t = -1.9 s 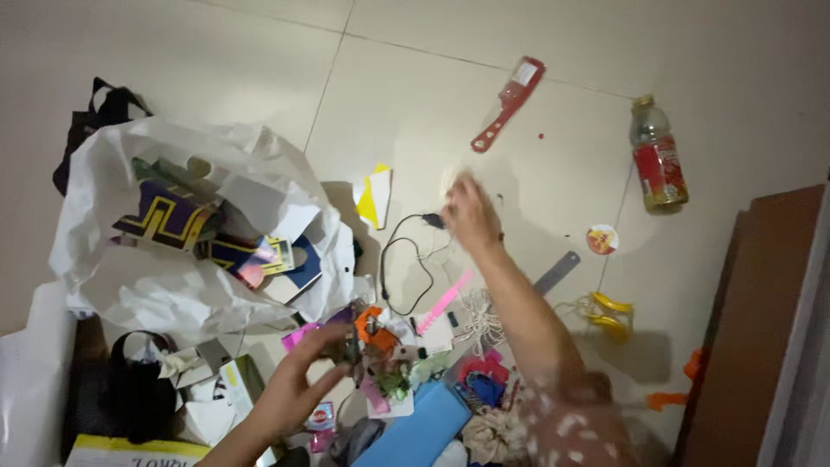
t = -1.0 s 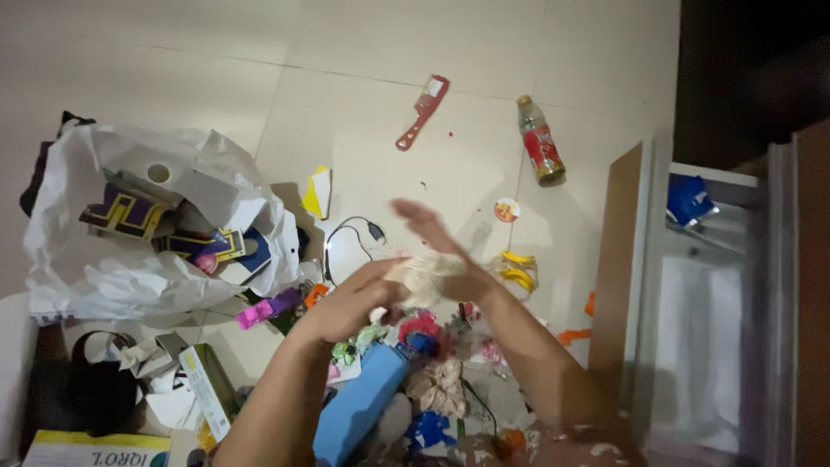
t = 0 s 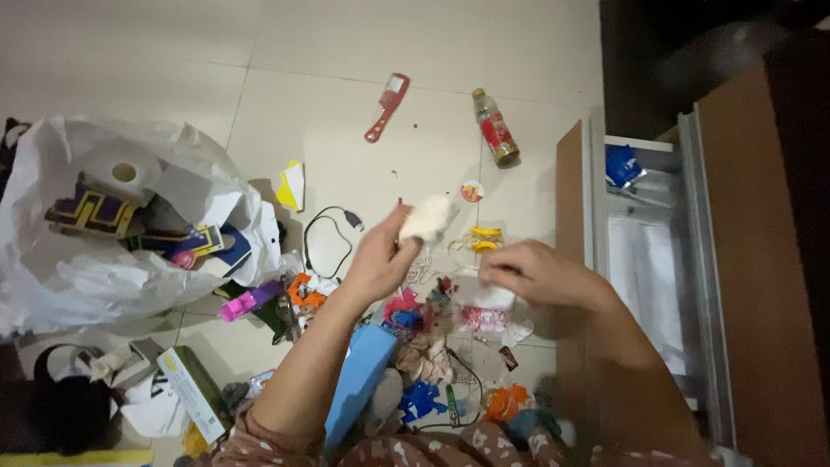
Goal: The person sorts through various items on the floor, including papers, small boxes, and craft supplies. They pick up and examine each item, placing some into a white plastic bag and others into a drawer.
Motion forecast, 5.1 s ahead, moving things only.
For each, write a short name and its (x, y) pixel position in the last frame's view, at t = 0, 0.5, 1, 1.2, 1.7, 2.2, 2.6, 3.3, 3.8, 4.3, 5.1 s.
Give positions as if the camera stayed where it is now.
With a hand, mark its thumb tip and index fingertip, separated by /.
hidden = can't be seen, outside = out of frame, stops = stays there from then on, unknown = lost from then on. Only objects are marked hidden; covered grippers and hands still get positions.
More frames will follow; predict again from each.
ball of cream string: (427, 219) (418, 210) (460, 272) (441, 224) (463, 234) (427, 257) (403, 268) (399, 224) (394, 288) (376, 231) (283, 80)
left hand: (415, 245)/(416, 217) (412, 219)/(402, 206) (439, 261)/(448, 251) (433, 234)/(436, 231) (445, 229)/(462, 215) (429, 251)/(423, 233) (380, 243)/(405, 241) (372, 225)/(376, 220) (381, 277)/(381, 264) (367, 240)/(360, 239) (252, 100)/(284, 122)
right hand: (490, 277)/(488, 280) (488, 298)/(482, 306) (486, 232)/(485, 239) (466, 254)/(462, 260) (473, 245)/(469, 247) (476, 221)/(471, 230) (461, 219)/(462, 232) (424, 255)/(435, 215) (420, 248)/(413, 254) (398, 259)/(392, 272) (450, 254)/(447, 252)

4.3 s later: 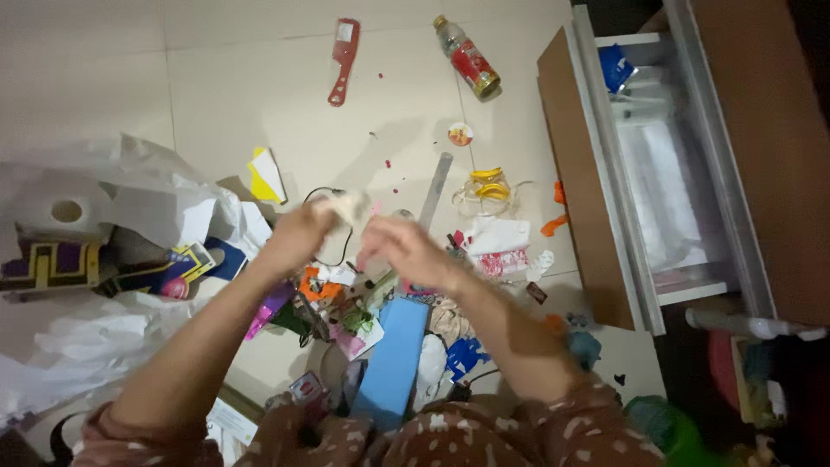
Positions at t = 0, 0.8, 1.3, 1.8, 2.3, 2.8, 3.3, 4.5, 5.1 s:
ball of cream string: (345, 208) (156, 73) (189, 107) (72, 78) (306, 132) (373, 253) (367, 213) outside (303, 162)
left hand: (337, 221)/(332, 220) (131, 109)/(179, 124) (159, 125)/(197, 156) (59, 107)/(113, 122) (264, 145)/(295, 163) (355, 237)/(360, 220) (350, 217)/(347, 211) outside (291, 177)/(321, 181)
right hand: (372, 234)/(370, 248) (432, 209)/(429, 207) (470, 220)/(462, 167) (465, 192)/(467, 201) (399, 204)/(413, 152) (393, 190)/(394, 202) (394, 202)/(395, 215) (498, 216)/(509, 214) (395, 204)/(397, 220)

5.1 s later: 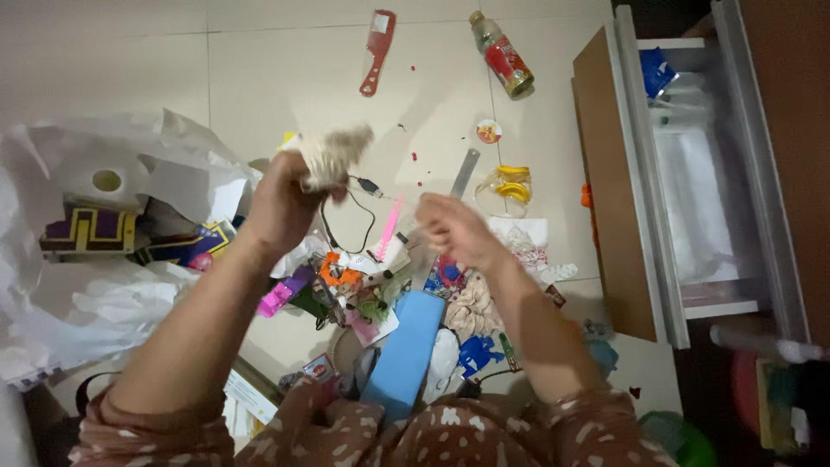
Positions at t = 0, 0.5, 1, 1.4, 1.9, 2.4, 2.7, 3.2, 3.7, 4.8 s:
ball of cream string: (332, 156) (374, 233) (393, 228) (365, 149) (386, 178) (342, 135) (248, 94) (377, 148) (408, 222) (406, 230)
red and clear plastic piece: (434, 266) (434, 266) (434, 266) (434, 266) (434, 266) (434, 266) (434, 266) (427, 260) (422, 256) (419, 241)
left hand: (320, 171)/(349, 176) (350, 218)/(359, 211) (370, 230)/(386, 213) (352, 166)/(361, 163) (377, 192)/(368, 174) (323, 152)/(355, 153) (243, 117)/(264, 139) (354, 156)/(373, 171) (393, 225)/(385, 207) (392, 228)/(391, 207)
right hand: (421, 202)/(423, 218) (406, 210)/(402, 204) (412, 201)/(414, 205) (401, 220)/(396, 229) (413, 197)/(407, 211) (409, 208)/(407, 217) (456, 193)/(455, 202) (400, 230)/(390, 183) (416, 188)/(422, 201) (413, 201)/(423, 205)

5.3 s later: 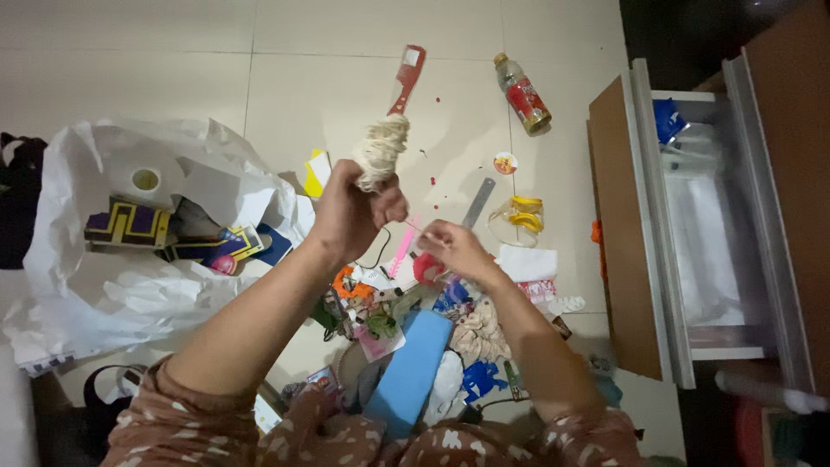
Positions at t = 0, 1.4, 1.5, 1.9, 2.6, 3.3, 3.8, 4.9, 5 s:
ball of cream string: (381, 150) (416, 208) (405, 177) (425, 255) (421, 188) (431, 208) (428, 219) (428, 196) (427, 195)
left hand: (360, 161)/(380, 178) (411, 218)/(404, 203) (398, 195)/(403, 192) (418, 251)/(416, 237) (417, 196)/(411, 187) (408, 203)/(429, 218) (418, 203)/(432, 209) (421, 210)/(412, 187) (423, 213)/(414, 185)
right hand: (421, 242)/(423, 240) (441, 225)/(438, 240) (422, 251)/(419, 260) (451, 198)/(448, 211) (434, 208)/(425, 212) (428, 227)/(437, 183) (425, 229)/(423, 199) (437, 216)/(438, 207) (445, 213)/(451, 192)

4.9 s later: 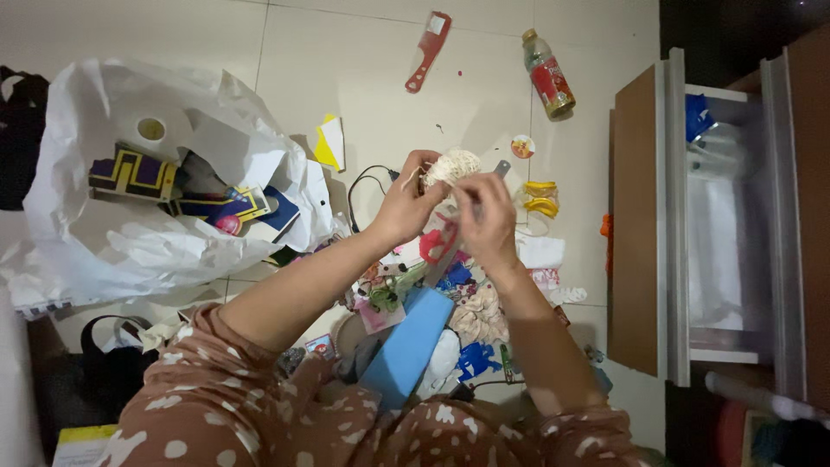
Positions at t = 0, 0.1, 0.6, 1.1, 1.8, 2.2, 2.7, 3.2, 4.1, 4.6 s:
ball of cream string: (451, 171) (451, 170) (449, 180) (451, 173) (450, 180) (448, 176) (473, 175) outside outside outside
upper wooden drawer: (807, 221) (807, 221) (807, 221) (807, 221) (807, 221) (807, 221) (807, 221) (807, 221) (828, 204) (808, 192)
left hand: (442, 186)/(435, 162) (445, 187)/(439, 159) (450, 199)/(446, 163) (439, 181)/(437, 175) (448, 191)/(434, 185) (444, 184)/(434, 177) (460, 204)/(464, 185) (680, 304)/(689, 261) (743, 321)/(727, 317) (693, 292)/(682, 286)
right hand: (459, 192)/(463, 183) (468, 190)/(477, 168) (455, 195)/(451, 189) (453, 199)/(447, 182) (459, 190)/(463, 181) (461, 194)/(457, 180) (483, 187)/(489, 151) outside outside outside

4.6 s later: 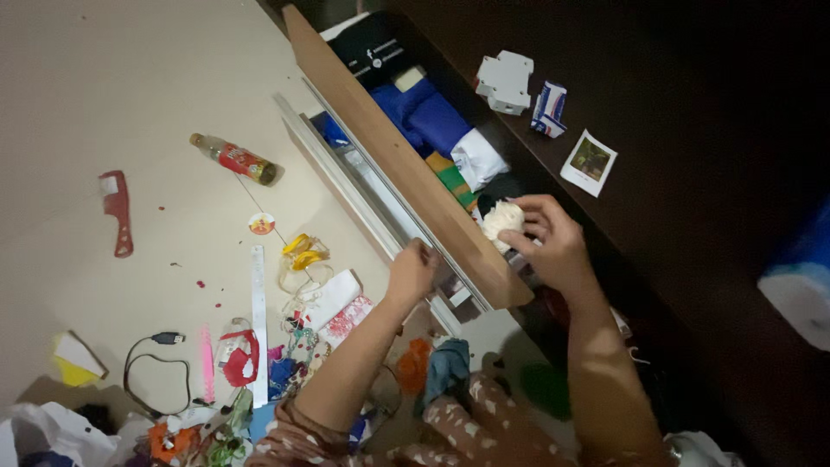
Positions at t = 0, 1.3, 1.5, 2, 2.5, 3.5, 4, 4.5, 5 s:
metal ruler: (258, 324) (258, 324) (258, 324) (258, 324) (258, 324) (232, 356) (257, 417) (225, 380) (187, 326)
upper wooden drawer: (409, 169) (403, 147) (456, 154) (477, 161) (451, 178) stops
yellow plastic toy with cord: (303, 252) (303, 252) (303, 252) (303, 252) (279, 281) (307, 248) stops
left hand: (435, 252)/(429, 252) (453, 288)/(416, 243) (454, 310)/(428, 256) (446, 350)/(420, 290) (162, 400)/(139, 360) outside/(207, 453) outside/(196, 465) (125, 465)/(109, 457) (216, 424)/(203, 403)
right hand: (500, 233)/(509, 202) (481, 225)/(461, 191) (513, 218)/(496, 183) (510, 234)/(491, 206) (294, 288)/(266, 277) (225, 386)/(204, 386) (238, 441)/(221, 432) (223, 378)/(225, 374) (173, 372)/(166, 361)

